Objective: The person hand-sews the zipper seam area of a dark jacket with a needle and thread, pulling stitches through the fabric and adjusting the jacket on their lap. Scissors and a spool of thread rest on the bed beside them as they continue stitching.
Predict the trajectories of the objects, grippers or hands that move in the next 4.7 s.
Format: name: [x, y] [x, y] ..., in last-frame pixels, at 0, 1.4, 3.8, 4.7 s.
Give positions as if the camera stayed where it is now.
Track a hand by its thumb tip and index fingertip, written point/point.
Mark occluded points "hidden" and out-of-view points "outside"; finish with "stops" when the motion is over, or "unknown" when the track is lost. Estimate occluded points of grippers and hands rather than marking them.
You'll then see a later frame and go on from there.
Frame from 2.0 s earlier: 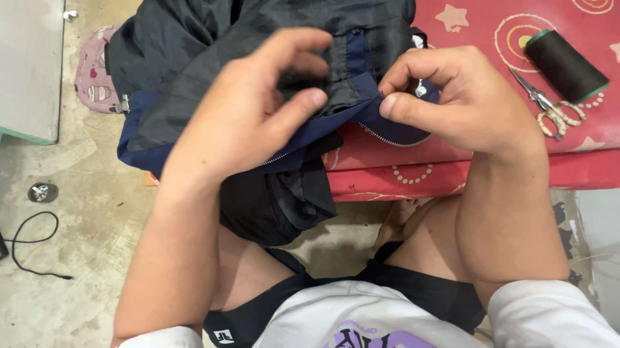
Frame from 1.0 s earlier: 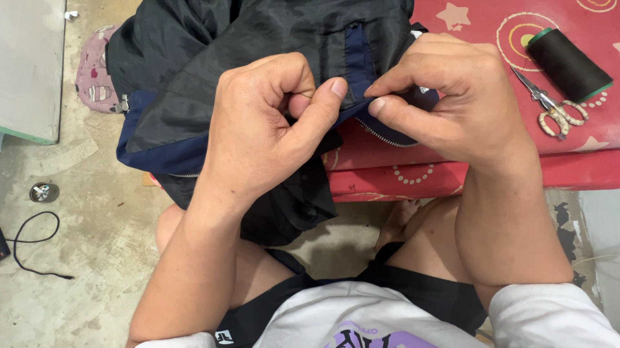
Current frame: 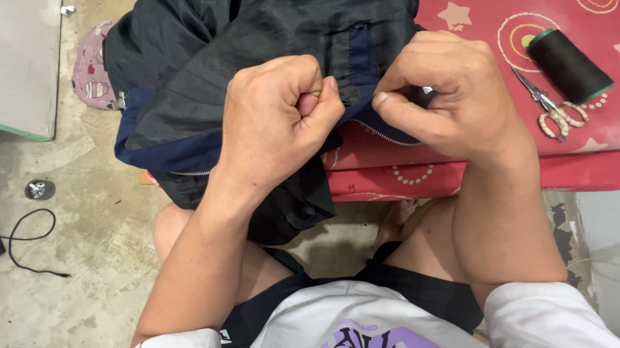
sewing needle with black thread: [337, 89] hidden hidden [30, 90]
left hand: [333, 82]/[293, 107] [320, 85]/[323, 60] outside outside/[21, 88]
right hand: [382, 100]/[388, 96] [377, 100]/[377, 92] [453, 44]/[436, 72] [421, 34]/[415, 56]

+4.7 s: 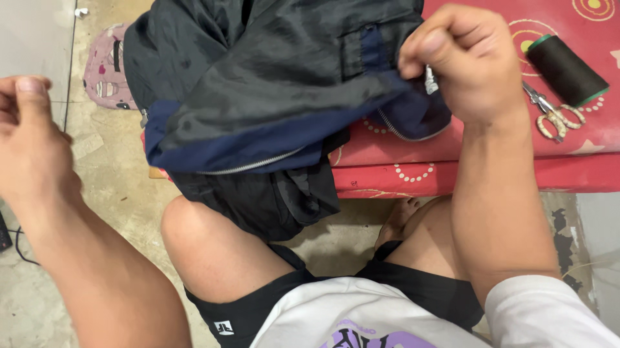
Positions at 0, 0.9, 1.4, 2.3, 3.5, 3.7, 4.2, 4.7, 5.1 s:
sewing needle with black thread: [48, 85] hidden hidden hidden hidden hidden [376, 101] [370, 91] [367, 86]
left hand: [19, 72]/[40, 83] [350, 122]/[331, 80] [321, 96]/[316, 83] [329, 83]/[325, 75] [86, 95]/[60, 75] [323, 112]/[317, 78] [385, 55]/[355, 35] outside/[110, 32] [404, 94]/[372, 41]
right hand: [424, 38]/[418, 58] [405, 109]/[399, 70] [385, 92]/[387, 80] [371, 97]/[373, 87] [376, 98]/[377, 85] [392, 100]/[395, 48] [397, 165]/[355, 103] [617, 94]/[588, 98] [456, 99]/[479, 49]

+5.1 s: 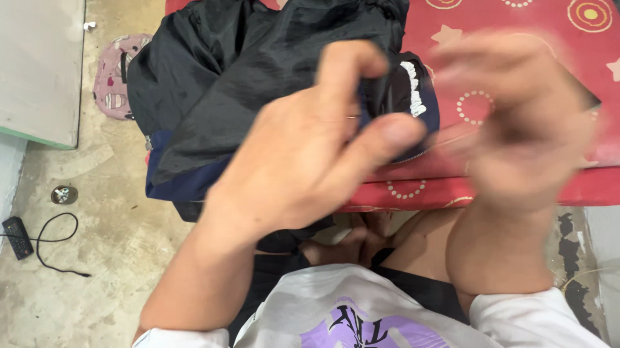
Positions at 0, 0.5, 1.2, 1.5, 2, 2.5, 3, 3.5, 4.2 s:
sewing needle with black thread: [353, 117] hidden hidden hidden hidden [406, 98] [413, 93] [418, 89] [375, 129]
left hand: [387, 128]/[358, 73] [459, 68]/[418, 1] outside/[269, 13] [220, 24]/[241, 24] [387, 96]/[404, 60] [409, 102]/[414, 52] [365, 160]/[352, 126] [350, 134]/[347, 112] [354, 128]/[353, 118]
right hand: [441, 126]/[463, 78] [415, 103]/[429, 95] outside [618, 48]/[575, 88] [478, 59]/[489, 43] [410, 102]/[420, 93] [540, 38]/[545, 27] [436, 95]/[427, 84] [387, 139]/[387, 128]

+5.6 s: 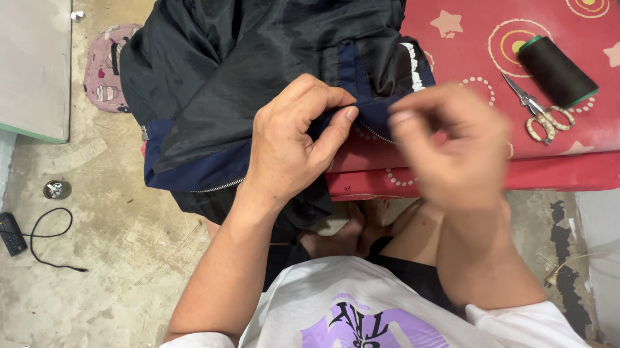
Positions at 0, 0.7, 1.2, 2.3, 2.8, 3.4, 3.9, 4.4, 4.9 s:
sewing needle with black thread: [389, 112] [373, 101] [378, 96] [390, 80] [389, 80] [385, 87] [380, 92] [383, 96] [382, 100]
left hand: [351, 111]/[347, 101] [355, 113]/[354, 98] [356, 121]/[348, 84] [283, 123]/[273, 119] [313, 129]/[315, 113] [325, 125]/[337, 105] [355, 117]/[344, 106] [367, 106]/[360, 91] [362, 111]/[364, 101]
right hand: [406, 114]/[409, 113] [382, 98]/[375, 101] [385, 84]/[386, 94] [402, 65]/[401, 79] [401, 63]/[399, 82] [397, 70]/[396, 88] [391, 78]/[388, 91] [394, 83]/[391, 96] [392, 85]/[389, 98]

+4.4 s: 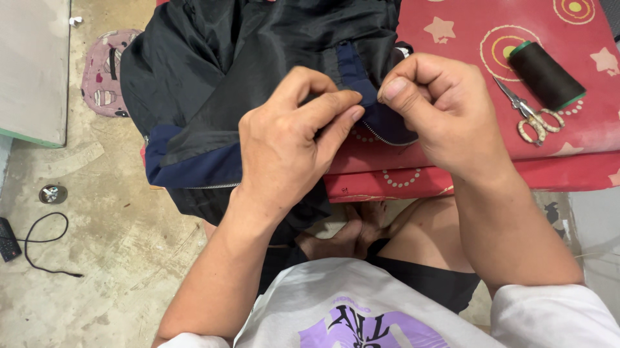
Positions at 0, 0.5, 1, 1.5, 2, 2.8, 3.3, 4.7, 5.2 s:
sewing needle with black thread: [379, 99] [377, 102] [388, 118] [376, 109] [373, 109] stops
right hand: [390, 86]/[387, 99] [387, 87]/[385, 101] [406, 111]/[395, 109] [381, 117]/[393, 116] [382, 117]/[391, 118] [380, 115]/[389, 114] [381, 114]/[389, 113] [379, 106]/[386, 113] [373, 113]/[381, 112]

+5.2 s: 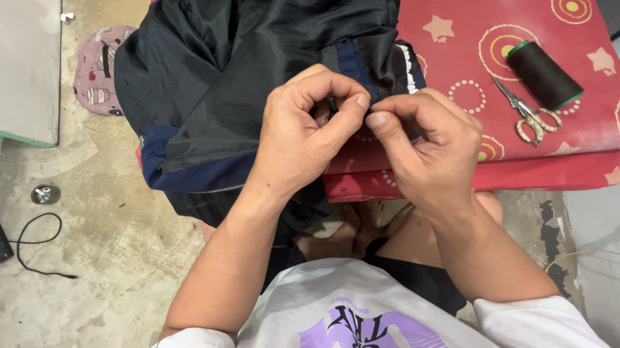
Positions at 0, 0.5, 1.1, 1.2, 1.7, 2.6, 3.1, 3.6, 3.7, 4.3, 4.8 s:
sewing needle with black thread: [369, 108] [363, 96] [309, 41] [314, 54] [312, 93] hidden hidden [317, 111] [307, 105] [247, 71] hidden
left hand: [363, 99]/[360, 102] [352, 78]/[350, 87] [304, 31]/[303, 44] [324, 72]/[305, 53] [309, 97]/[296, 91] [275, 74]/[266, 75] [223, 82]/[217, 57] [348, 122]/[343, 96] [346, 103]/[340, 97] [217, 71]/[224, 35] [264, 56]/[267, 50]
right hand: [372, 112]/[380, 111] [370, 103]/[370, 87] [396, 75]/[397, 83] [416, 61]/[417, 70] [440, 77]/[433, 89] [529, 97]/[489, 128] [485, 91]/[448, 107] [476, 93]/[442, 110] [475, 93]/[441, 110] [481, 94]/[446, 111] [470, 96]/[437, 112]

